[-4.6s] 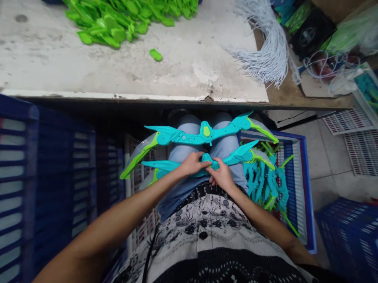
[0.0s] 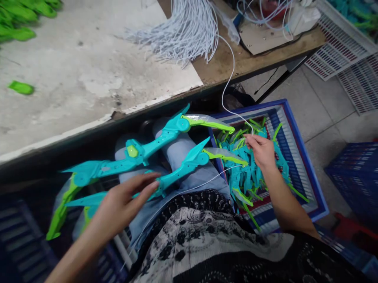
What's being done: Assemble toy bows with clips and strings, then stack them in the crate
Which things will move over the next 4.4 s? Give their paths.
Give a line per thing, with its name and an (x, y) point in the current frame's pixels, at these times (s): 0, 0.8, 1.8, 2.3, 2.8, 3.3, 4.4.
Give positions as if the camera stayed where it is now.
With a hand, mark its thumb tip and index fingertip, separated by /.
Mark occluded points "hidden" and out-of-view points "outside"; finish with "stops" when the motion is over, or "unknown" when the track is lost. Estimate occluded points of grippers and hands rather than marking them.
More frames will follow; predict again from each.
teal and green toy bow: (133, 154) (133, 152) (148, 150) (153, 145) (164, 137) (163, 136) (152, 132)
white bow string: (177, 195) (200, 181) stops
white bow string: (227, 83) (233, 75) (131, 161) (114, 178) (70, 187) (79, 177) (187, 126)
left hand: (160, 186)/(163, 181) (231, 135)/(233, 132) outside (25, 194)/(66, 188) outside outside (106, 186)/(111, 179)
right hand: (246, 137)/(242, 137) (231, 131)/(225, 129) (230, 125)/(232, 112) (136, 161)/(123, 158) (149, 147)/(140, 145) (145, 147)/(138, 145) (109, 147)/(90, 139)

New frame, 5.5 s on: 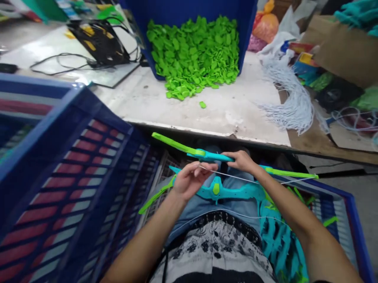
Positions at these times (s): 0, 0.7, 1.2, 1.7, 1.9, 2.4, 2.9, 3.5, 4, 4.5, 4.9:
teal and green toy bow: (235, 161) (236, 161) (238, 161) (238, 161) (238, 161) (231, 162) (217, 163) (222, 161) (218, 158) (218, 158) (222, 157)
white bow string: (248, 181) (239, 174) (212, 167) (214, 167) (213, 167) (214, 168) (204, 175) (202, 166) (218, 178) (218, 177) (230, 185)
left hand: (201, 163)/(196, 177) (202, 155)/(202, 161) (157, 142)/(159, 143) (160, 140)/(162, 142) (158, 139)/(161, 141) (164, 137)/(160, 135) (161, 147)/(161, 144) (164, 142)/(168, 142) (149, 137)/(151, 139) (151, 139)/(152, 143) (158, 142)/(160, 141)
right hand: (228, 163)/(220, 154) (229, 162)/(220, 156) (226, 162)/(220, 156) (226, 161)/(220, 156) (226, 162)/(220, 156) (224, 163)/(219, 158) (161, 141)/(158, 139) (171, 88)/(171, 93) (158, 141)/(158, 144) (155, 142)/(148, 138) (158, 141)/(156, 142)

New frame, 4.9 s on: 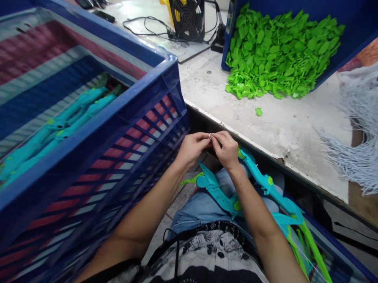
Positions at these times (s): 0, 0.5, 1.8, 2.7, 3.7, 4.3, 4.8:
teal and green toy bow: (236, 208) (236, 208) (236, 208) (240, 204) (236, 226) (241, 223) (239, 223)
green plastic clip: (237, 206) (237, 206) (237, 206) (241, 202) hidden (238, 227) (237, 226)
white bow string: hidden hidden hidden hidden (241, 264) (224, 239) (235, 223)
white bow string: (276, 224) (285, 239) (279, 237) (218, 182) stops
left hand: (213, 139)/(213, 138) (212, 142)/(214, 141) (210, 148)/(213, 150) (183, 227)/(182, 230) (217, 245)/(222, 238) (179, 177)/(175, 178) (195, 148)/(196, 150)
right hand: (212, 137)/(208, 137) (215, 140)/(212, 143) (214, 146)/(211, 148) (206, 194)/(202, 177) (207, 203)/(207, 179) (216, 196)/(209, 182) (213, 196)/(208, 181)

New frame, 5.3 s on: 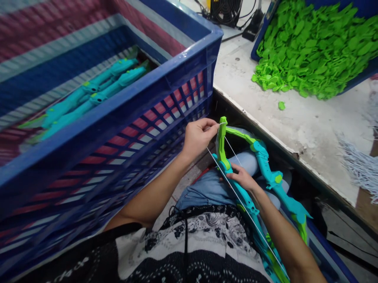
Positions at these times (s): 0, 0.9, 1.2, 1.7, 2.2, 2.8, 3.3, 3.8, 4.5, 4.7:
teal and green toy bow: (246, 204) (229, 196) (227, 192) (228, 189) (238, 199) (241, 193) (242, 196) (243, 196) (237, 197) (239, 199)
white bow string: (243, 204) (223, 208) (222, 207) (229, 204) (237, 210) (240, 207) (243, 210) (258, 225) (242, 217) (240, 217)
left hand: (220, 125)/(219, 128) (206, 143)/(206, 139) (207, 143)/(206, 138) (214, 152)/(216, 152) (211, 144)/(206, 144) (220, 142)/(212, 141) (223, 141)/(216, 142) (226, 142)/(224, 142) (229, 150)/(228, 153) (228, 153)/(229, 159)
right hand: (225, 175)/(221, 162) (214, 145)/(211, 136) (210, 140)/(211, 143) (227, 129)/(225, 133) (212, 150)/(208, 152) (215, 139)/(211, 140) (220, 139)/(212, 134) (225, 141)/(221, 148) (231, 145)/(228, 149) (231, 148)/(228, 154)

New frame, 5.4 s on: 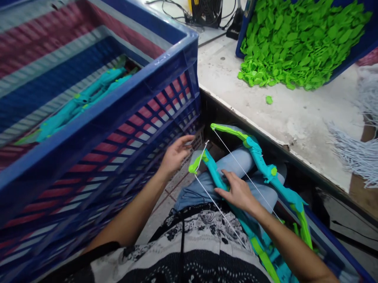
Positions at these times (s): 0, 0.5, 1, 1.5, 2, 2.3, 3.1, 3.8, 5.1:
teal and green toy bow: (235, 206) (229, 197) (233, 194) (234, 190) (236, 190) (238, 189) (233, 193) (234, 197) (231, 202)
white bow string: (221, 214) (236, 204) (249, 176) (263, 187) (262, 186) (257, 182) (247, 179) (243, 170) (244, 185)
white bow string: (251, 182) (251, 182) (251, 182) (251, 182) (251, 182) (251, 182) (251, 182) (247, 173) (252, 187)
left hand: (196, 153)/(196, 138) (199, 140)/(200, 141) (208, 145)/(206, 143) (213, 148)/(211, 146) (210, 144)/(206, 139) (210, 144)/(204, 135) (201, 154)/(196, 157) (209, 153)/(202, 156) (228, 194)/(237, 192)
right hand: (216, 189)/(220, 171) (225, 197)/(218, 180) (241, 196)/(234, 180) (202, 170)/(213, 146) (204, 167)/(212, 144) (204, 167)/(214, 143) (237, 187)/(234, 179) (263, 175)/(270, 163) (258, 181)/(267, 169)

